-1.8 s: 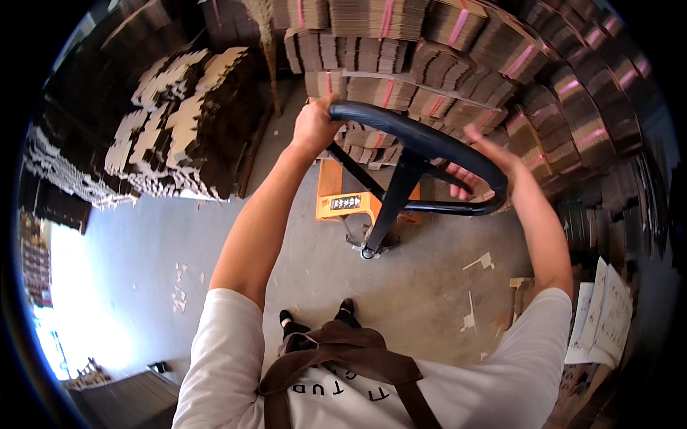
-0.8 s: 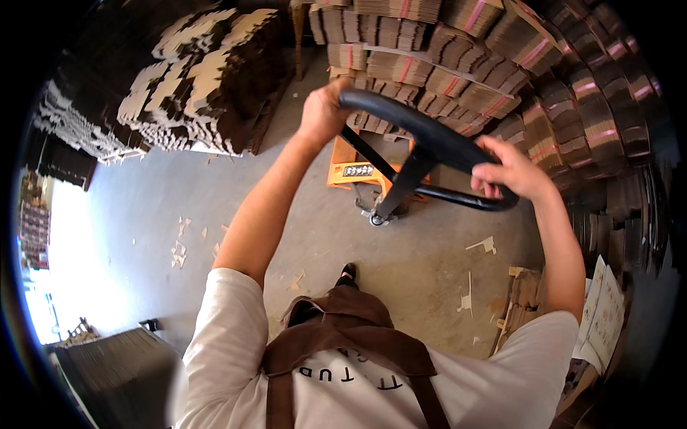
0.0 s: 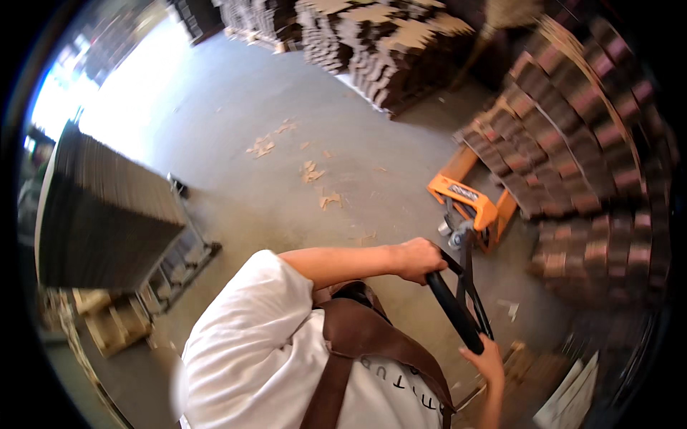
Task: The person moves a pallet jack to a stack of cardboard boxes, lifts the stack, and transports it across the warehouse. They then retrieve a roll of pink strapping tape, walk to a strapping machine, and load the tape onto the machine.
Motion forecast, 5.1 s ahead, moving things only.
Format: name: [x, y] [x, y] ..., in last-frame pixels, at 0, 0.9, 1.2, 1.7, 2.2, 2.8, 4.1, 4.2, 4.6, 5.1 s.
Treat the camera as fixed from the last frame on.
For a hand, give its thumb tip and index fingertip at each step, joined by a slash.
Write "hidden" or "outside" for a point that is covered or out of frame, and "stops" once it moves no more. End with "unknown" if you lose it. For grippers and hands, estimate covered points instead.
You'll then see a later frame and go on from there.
orange pallet jack: [468, 201] [469, 137] [442, 107] [364, 93] [281, 57] [197, 27] [114, 40] [112, 40] [101, 41] [97, 41]
left hand: [425, 278]/[430, 268] [377, 236]/[398, 227] [315, 129]/[337, 130] [245, 104]/[257, 102] [204, 72]/[214, 69] [176, 46]/[189, 32] [70, 131]/[70, 134] [62, 144]/[62, 149] [66, 121]/[65, 125] [73, 85]/[73, 88]
right hand: [462, 350]/[473, 343] [488, 343]/[473, 376] [406, 264]/[383, 308] [230, 184]/[209, 204] [167, 112]/[158, 132] [142, 64]/[136, 76] [110, 46]/[108, 52] [108, 46]/[106, 51] [99, 46]/[98, 50] [96, 46]/[94, 49]

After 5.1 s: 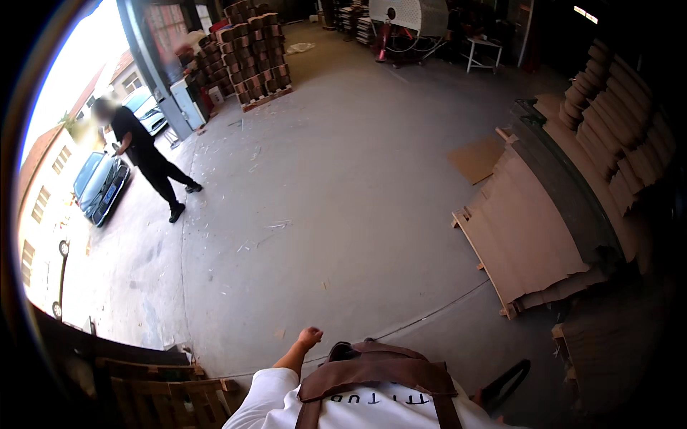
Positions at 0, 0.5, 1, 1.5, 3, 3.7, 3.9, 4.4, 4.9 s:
orange pallet jack: [502, 388] [475, 337] [471, 251] [473, 228] [373, 103] [329, 193] [321, 209] [443, 308] [443, 308]
left hand: [324, 329]/[320, 330] [267, 238]/[260, 239] [431, 151]/[445, 147] [443, 164]/[453, 170] [440, 83]/[454, 84] [417, 72]/[430, 69] [414, 82]/[427, 68] [128, 325]/[128, 338] [306, 363]/[313, 357]
right hand: [482, 376]/[475, 388] [449, 305]/[440, 315] [411, 212]/[409, 222] [417, 166]/[418, 184] [400, 79]/[404, 94] [312, 157]/[315, 175] [262, 227]/[264, 244] [161, 284]/[164, 281] outside/[150, 427]

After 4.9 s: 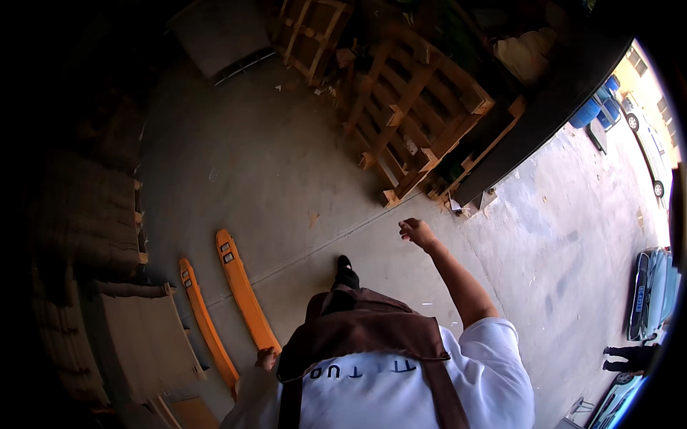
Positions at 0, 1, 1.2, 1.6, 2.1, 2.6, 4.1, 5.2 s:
slatted wooden pallet: [413, 113] [413, 109] [403, 102] [371, 114] [351, 132] [341, 101] [294, 47] [308, 49]
left hand: [274, 352]/[273, 355] [304, 71]/[305, 74] [330, 38]/[333, 48] [334, 36]/[337, 50] [317, 43]/[322, 57] [302, 32]/[309, 43] [256, 24]/[259, 22] [364, 82]/[376, 79]
right hand: [400, 223]/[401, 228] [425, 57]/[436, 59] [409, 54]/[421, 54] [378, 76]/[378, 79] [374, 108]/[372, 120] [333, 58]/[340, 70] [277, 14]/[283, 21] [301, 93]/[301, 98]

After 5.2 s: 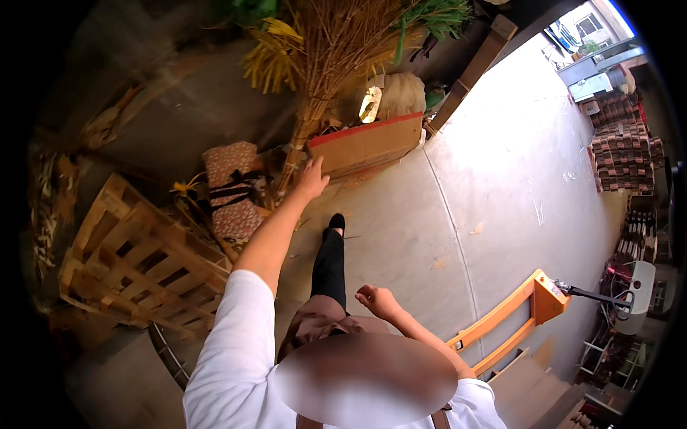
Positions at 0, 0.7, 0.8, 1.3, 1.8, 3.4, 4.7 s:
cardboard box with red tape: [365, 145] [376, 173] [376, 174] [379, 171] [392, 161] [360, 148] [360, 148]
crumpled translucent plastic sheet: [399, 97] [399, 97] [399, 97] [411, 117] [401, 107] stops
left hand: [327, 179]/[319, 157] [361, 203]/[353, 192] [361, 199]/[352, 195] [387, 157]/[376, 153] [388, 148]/[385, 155] [378, 155]/[365, 152] [377, 156]/[362, 157]
right hand: [358, 296]/[361, 294] [391, 170]/[391, 163] [391, 168]/[394, 158] [433, 114]/[435, 116] [405, 159]/[408, 140] [406, 146]/[407, 142] [386, 150]/[390, 146]

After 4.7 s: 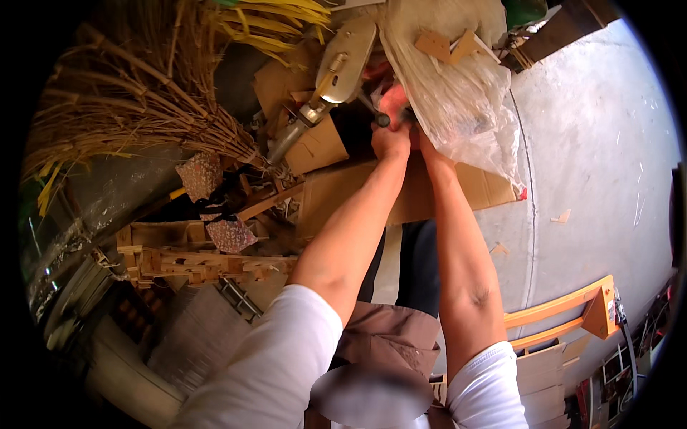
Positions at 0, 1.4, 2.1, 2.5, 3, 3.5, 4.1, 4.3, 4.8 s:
roll of pink strapping tape: [395, 105] [404, 170] [417, 181] [408, 186] [392, 185] [411, 162] [413, 167] [381, 162] [314, 181]
clear plastic wrapper bag: [395, 105] [408, 164] [408, 176] [412, 185] [402, 179] [407, 177] [407, 188] [428, 234] [387, 153]
left hand: [409, 119]/[386, 116] [392, 93]/[379, 83] [333, 127]/[333, 123] [367, 152]/[367, 148] [357, 123]/[373, 136] [342, 125]/[353, 132] [287, 174]/[284, 161] [297, 156]/[308, 125] [238, 198]/[264, 177]
right hand: [421, 115]/[434, 102] [428, 202]/[451, 174] [461, 214]/[463, 195] [456, 217]/[458, 193] [442, 199]/[443, 169] [457, 183]/[450, 172] [450, 192]/[446, 171] [440, 180]/[442, 156] [407, 121]/[411, 131]

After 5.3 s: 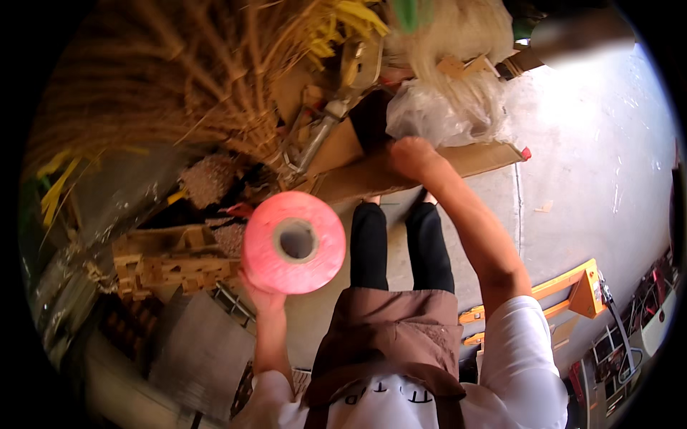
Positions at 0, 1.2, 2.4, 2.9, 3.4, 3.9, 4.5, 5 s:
roll of pink strapping tape: [293, 242] [632, 345] hidden hidden hidden hidden hidden hidden
right hand: [381, 150]/[383, 141] [624, 368]/[635, 347] unknown

